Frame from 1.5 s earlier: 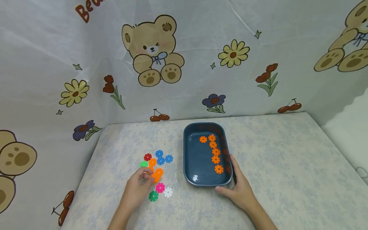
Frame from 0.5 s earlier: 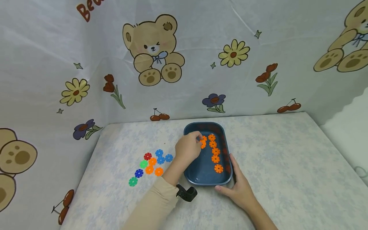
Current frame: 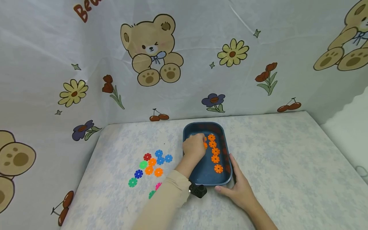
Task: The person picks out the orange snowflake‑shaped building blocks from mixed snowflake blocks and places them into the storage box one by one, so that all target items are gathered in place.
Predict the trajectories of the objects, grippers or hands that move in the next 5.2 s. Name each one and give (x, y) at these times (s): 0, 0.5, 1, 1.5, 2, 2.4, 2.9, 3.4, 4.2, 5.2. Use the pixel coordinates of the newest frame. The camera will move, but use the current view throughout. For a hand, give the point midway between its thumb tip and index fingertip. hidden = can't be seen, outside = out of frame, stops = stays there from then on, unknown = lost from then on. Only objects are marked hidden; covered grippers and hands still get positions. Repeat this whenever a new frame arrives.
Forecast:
orange snowflake block: (159, 172) (159, 172) (159, 172) (159, 172) (160, 172) (173, 163) (206, 157) (207, 155) (206, 154) (204, 154)
left hand: (205, 145) (207, 140) (168, 156) (160, 174) (161, 173) (175, 162) (209, 156) (208, 155) (210, 153) (150, 170)

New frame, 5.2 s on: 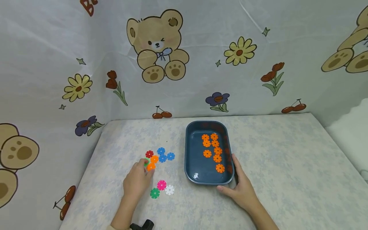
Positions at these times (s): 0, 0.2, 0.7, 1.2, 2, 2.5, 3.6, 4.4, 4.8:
orange snowflake block: (151, 167) (151, 166) (153, 168) (158, 165) (208, 161) stops
orange snowflake block: (154, 159) (154, 159) (154, 159) (154, 159) (154, 159) (154, 159) hidden (154, 158) (162, 161)
left hand: (153, 168) (153, 168) (156, 171) (162, 166) (212, 163) (214, 167) (180, 148) (158, 161) (164, 160)

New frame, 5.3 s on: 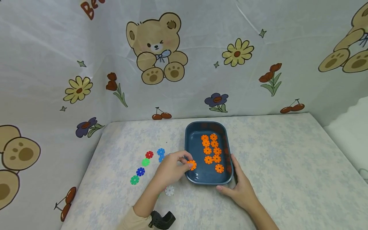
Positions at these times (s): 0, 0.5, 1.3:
orange snowflake block: (192, 165) (207, 171) (208, 168)
left hand: (195, 165) (212, 173) (210, 169)

